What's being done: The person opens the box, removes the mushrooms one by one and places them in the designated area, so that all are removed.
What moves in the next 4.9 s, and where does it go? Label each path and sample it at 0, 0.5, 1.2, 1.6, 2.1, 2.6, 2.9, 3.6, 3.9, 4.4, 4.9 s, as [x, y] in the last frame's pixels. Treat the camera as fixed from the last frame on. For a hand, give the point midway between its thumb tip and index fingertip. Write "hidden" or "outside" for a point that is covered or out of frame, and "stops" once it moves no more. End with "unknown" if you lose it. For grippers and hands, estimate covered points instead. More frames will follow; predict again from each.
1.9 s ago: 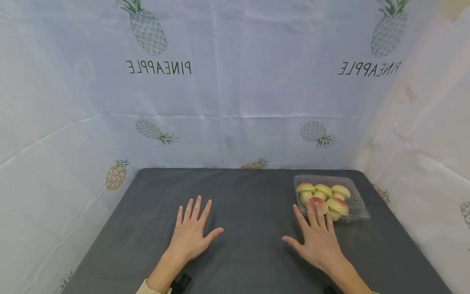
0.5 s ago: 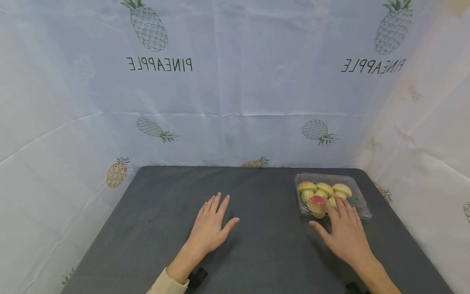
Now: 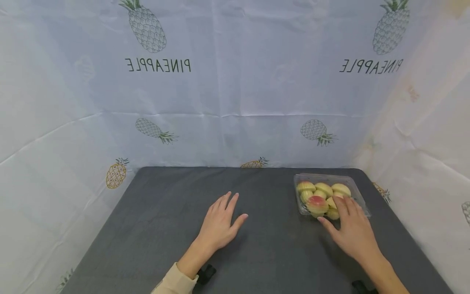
left hand: [242, 207] [249, 205] [260, 203] [264, 202] [275, 200] [283, 197] [289, 197] [297, 198] [300, 198] [305, 198] [307, 199]
right hand: [329, 210] [341, 206] [354, 203] [360, 203] [362, 203] [358, 202] stops

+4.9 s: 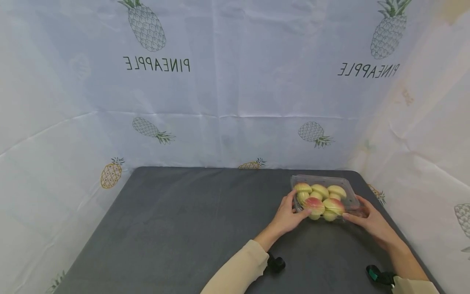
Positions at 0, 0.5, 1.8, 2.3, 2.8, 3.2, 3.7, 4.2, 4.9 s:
clear plastic clamshell box: [326, 198] [324, 199] [310, 200] [304, 200] [297, 200] [293, 200] [287, 199] [281, 199] [274, 200]
yellow toy mushroom with red-tinted cap: [333, 209] [331, 210] [318, 212] [312, 211] [306, 210] [301, 209] [296, 209] [289, 209] [282, 210]
left hand: [305, 200] [304, 200] [289, 202] [284, 202] [278, 202] [273, 201] [267, 202] [260, 202] [253, 203]
right hand: [354, 206] [353, 208] [339, 208] [332, 209] [324, 208] [320, 207] [313, 206] [306, 206] [300, 206]

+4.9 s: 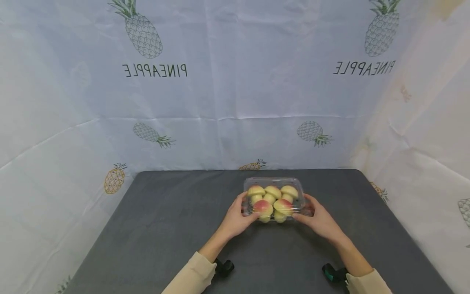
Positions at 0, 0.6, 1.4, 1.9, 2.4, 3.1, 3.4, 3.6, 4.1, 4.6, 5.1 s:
clear plastic clamshell box: [274, 200] [267, 201] [258, 201] [254, 202] [251, 203] stops
yellow toy mushroom with red-tinted cap: [283, 210] [276, 210] [267, 210] [262, 212] [259, 212] [259, 212] [257, 211] stops
left hand: [253, 204] [246, 205] [237, 206] [232, 206] [228, 206] stops
right hand: [300, 205] [292, 206] [283, 206] [279, 208] stops

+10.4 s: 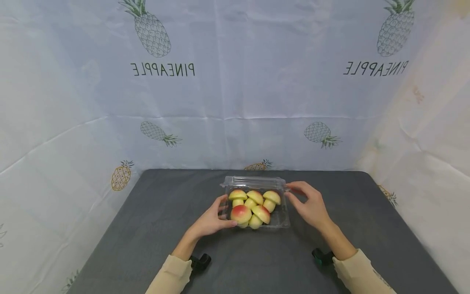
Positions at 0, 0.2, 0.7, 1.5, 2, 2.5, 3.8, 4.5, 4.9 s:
right hand: [287, 193] [287, 189] [288, 183] [288, 175] [286, 172] [285, 169] [282, 183] stops

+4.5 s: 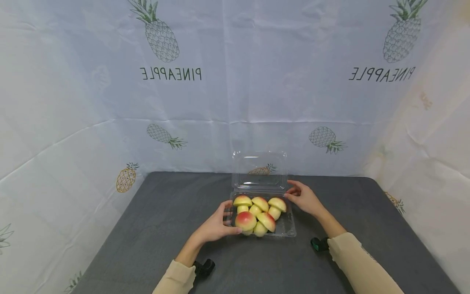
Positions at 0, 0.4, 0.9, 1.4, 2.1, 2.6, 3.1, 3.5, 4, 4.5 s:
right hand: [287, 189] [287, 190] [289, 192] [289, 195] [283, 203] [275, 212] [265, 221] [262, 223] [265, 220] [272, 215]

